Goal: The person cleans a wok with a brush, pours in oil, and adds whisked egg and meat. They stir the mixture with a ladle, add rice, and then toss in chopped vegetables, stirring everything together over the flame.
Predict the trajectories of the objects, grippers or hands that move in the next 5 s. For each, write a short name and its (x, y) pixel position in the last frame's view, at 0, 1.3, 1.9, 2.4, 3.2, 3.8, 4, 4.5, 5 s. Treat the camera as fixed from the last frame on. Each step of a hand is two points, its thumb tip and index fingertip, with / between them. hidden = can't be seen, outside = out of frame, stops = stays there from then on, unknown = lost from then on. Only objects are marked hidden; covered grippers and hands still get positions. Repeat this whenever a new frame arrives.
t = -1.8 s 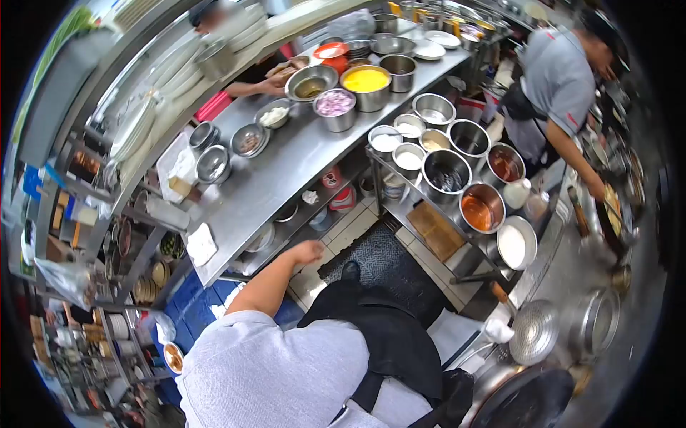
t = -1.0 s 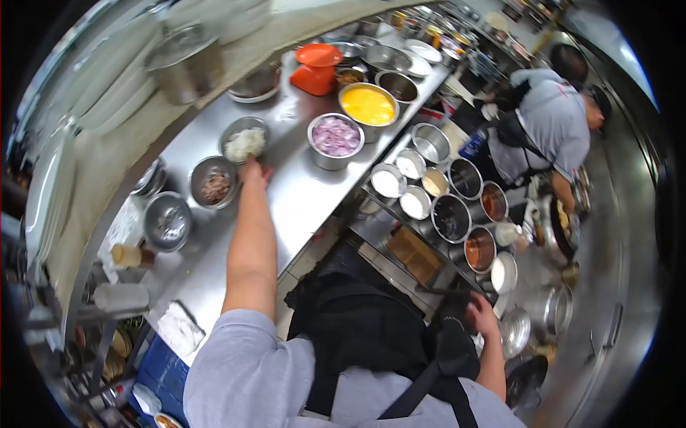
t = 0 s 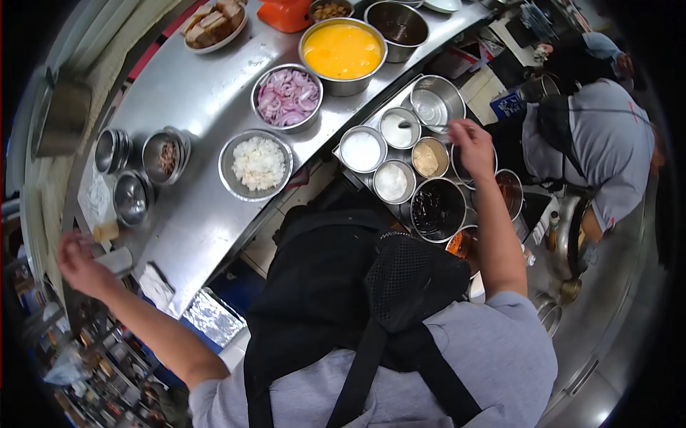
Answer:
long thin metal seasoning spoon: (426, 126) (384, 151) (361, 127) (423, 125) (423, 131) (317, 143) (347, 139) (456, 171) (446, 157)
left hand: (73, 240)/(69, 230) (54, 221)/(52, 209) stops
right hand: (455, 123)/(451, 124) (411, 144)/(408, 145) (397, 116)/(394, 116) (443, 123)/(440, 125) (451, 133)/(447, 133) (346, 124)/(342, 126) (387, 127)/(381, 127) (480, 175)/(477, 175) (469, 160)/(465, 160)

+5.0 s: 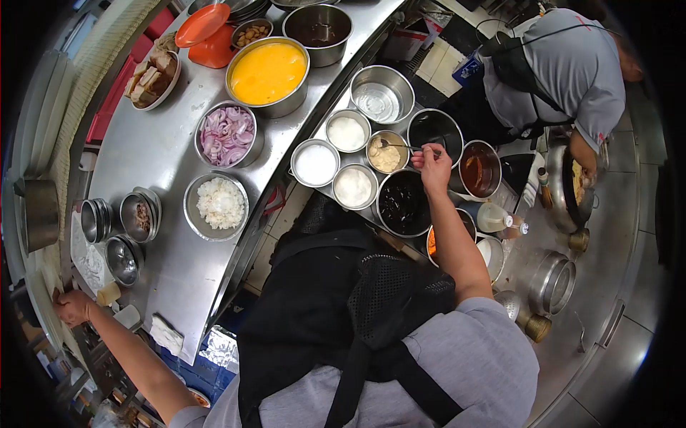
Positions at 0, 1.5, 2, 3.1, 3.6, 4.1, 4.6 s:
long thin metal seasoning spoon: (403, 147) (330, 173) (328, 176) hidden hidden hidden hidden
bamboo wok brush: hidden hidden hidden (420, 388) (420, 388) (423, 387) outside
left hand: (59, 296)/(56, 286) (59, 294)/(55, 288) (121, 270)/(121, 266) (243, 268)/(231, 252) outside outside (525, 400)/(513, 401)
right hand: (426, 143)/(422, 144) (342, 177)/(337, 171) (415, 223)/(420, 205) (397, 407)/(400, 402) (415, 407)/(423, 402) (426, 389)/(424, 385) outside

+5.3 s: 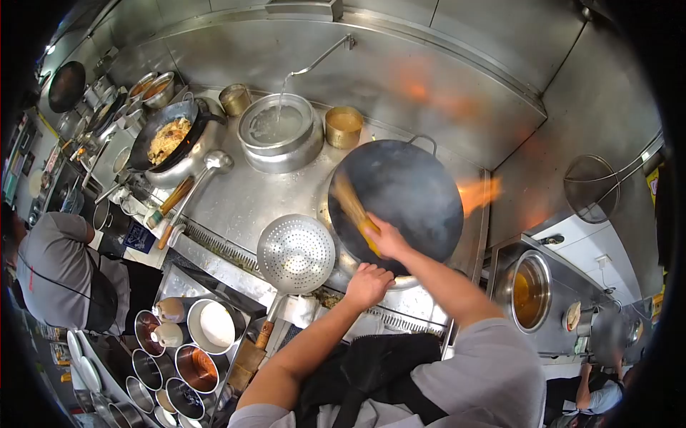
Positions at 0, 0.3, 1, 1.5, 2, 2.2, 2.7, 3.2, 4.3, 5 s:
bamboo wok brush: (357, 214) (518, 148) (492, 174) (378, 234) (392, 194) (387, 227) (448, 305) (422, 327) stops
long steel ladle with wooden handle: (452, 308) (452, 308) (452, 308) (452, 308) (452, 308) (452, 308) (452, 308) (450, 320) (490, 325) (526, 324)
left hand: (391, 280)/(389, 278) (391, 281)/(387, 280) (385, 280)/(382, 280) (383, 280)/(379, 279) (383, 280)/(380, 278) (383, 280)/(381, 278) (316, 337)/(320, 329) (269, 385)/(272, 379) (268, 365)/(270, 363) (274, 365)/(280, 359)
right hand: (376, 225)/(376, 212) (502, 167)/(512, 163) (493, 187)/(497, 176) (391, 243)/(390, 230) (396, 204)/(405, 197) (408, 236)/(411, 223) (446, 320)/(461, 307) (425, 382)/(438, 375) (452, 393)/(466, 381) (535, 351)/(532, 354)

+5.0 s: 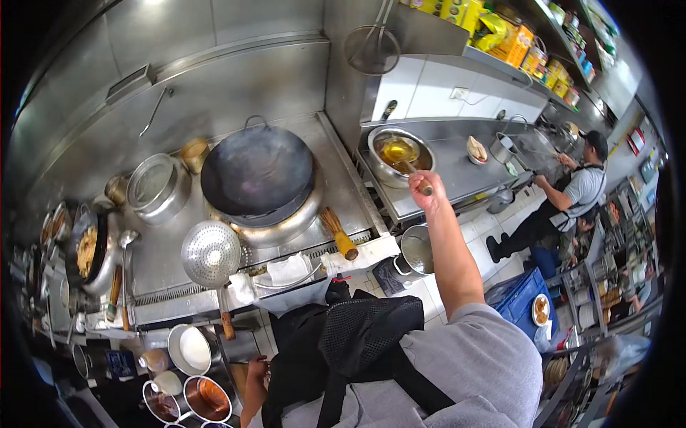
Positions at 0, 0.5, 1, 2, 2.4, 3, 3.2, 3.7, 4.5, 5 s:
long steel ladle with wooden handle: (409, 168) (367, 157) (298, 196) (284, 189) (278, 175) (290, 169) (279, 167) (289, 176) (298, 207) (355, 195)
large black wok: (257, 173) (257, 173) (257, 173) (257, 173) (257, 173) (257, 173) (257, 173) (257, 173) (254, 170) (280, 169)
small folded white cloth: (242, 288) (242, 288) (242, 288) (242, 288) (242, 288) (242, 288) (242, 288) (245, 283) (256, 221) (279, 212)
left hand: (266, 360)/(267, 352) (264, 379)/(264, 369) (257, 373)/(255, 364) (269, 389)/(265, 381) (261, 375)/(260, 368) (256, 332)/(252, 323) (237, 305)/(230, 296) (245, 284)/(232, 273) (254, 206)/(257, 209) (281, 194)/(283, 196)
right hand: (418, 167)/(418, 170) (393, 163)/(392, 169) (319, 197)/(318, 194) (319, 221)/(309, 197) (301, 194)/(295, 184) (332, 199)/(316, 180) (317, 172)/(304, 172) (343, 224)/(329, 200) (363, 254)/(350, 227) (409, 221)/(390, 200)

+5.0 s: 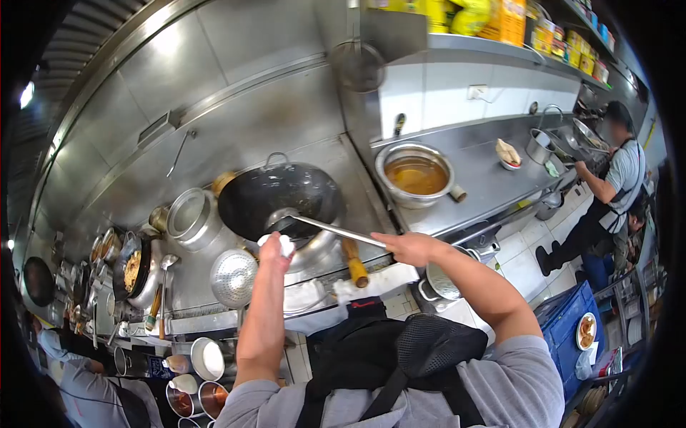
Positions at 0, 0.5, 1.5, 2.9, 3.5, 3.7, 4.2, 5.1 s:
long steel ladle with wooden handle: (331, 229) (426, 202) (463, 197) (431, 198) (314, 180) (298, 163) (270, 236) outside
large black wok: (281, 202) (323, 156) (314, 202) (274, 204) stops
small folded white cloth: (278, 244) (340, 197) (327, 243) (262, 303) (259, 306) stops
left hand: (276, 228)/(279, 230) (343, 178)/(344, 183) (315, 226)/(323, 228) (266, 307)/(258, 294) (264, 313)/(244, 304) (267, 339)/(252, 332) outside unknown
right hand: (397, 252)/(376, 230) (482, 240)/(461, 210) (476, 237)/(473, 216) (432, 226)/(441, 202) (357, 219)/(344, 190) (337, 193)/(330, 174) (306, 256)/(299, 243) outside

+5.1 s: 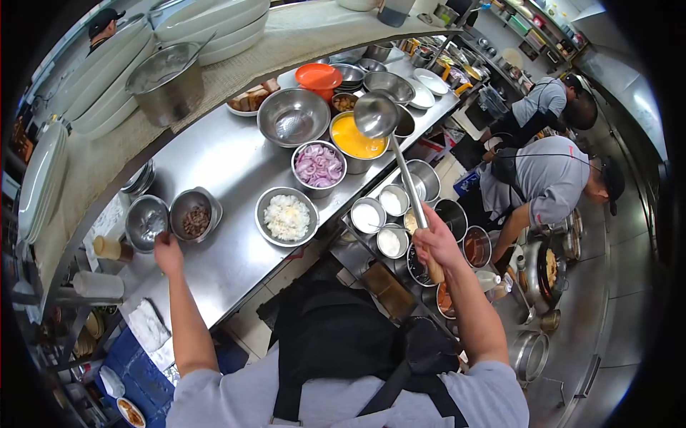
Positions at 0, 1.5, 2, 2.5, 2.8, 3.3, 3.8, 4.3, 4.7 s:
long steel ladle with wooden handle: (405, 179) (441, 184) (510, 370) outside outside outside outside outside outside
small steel bowl for meat pieces: (192, 215) (368, 134) (498, 302) (507, 427) outside (509, 425) (511, 399) (509, 405) (489, 400)
left hand: (174, 231)/(168, 229) (353, 134)/(345, 133) (481, 287)/(480, 283) (506, 417)/(505, 415) outside (505, 418)/(507, 416) (506, 390)/(505, 388) (502, 392)/(501, 391) (479, 386)/(478, 384)
right hand: (417, 231)/(419, 201) (470, 237)/(455, 209) outside/(494, 402) outside outside outside outside outside outside

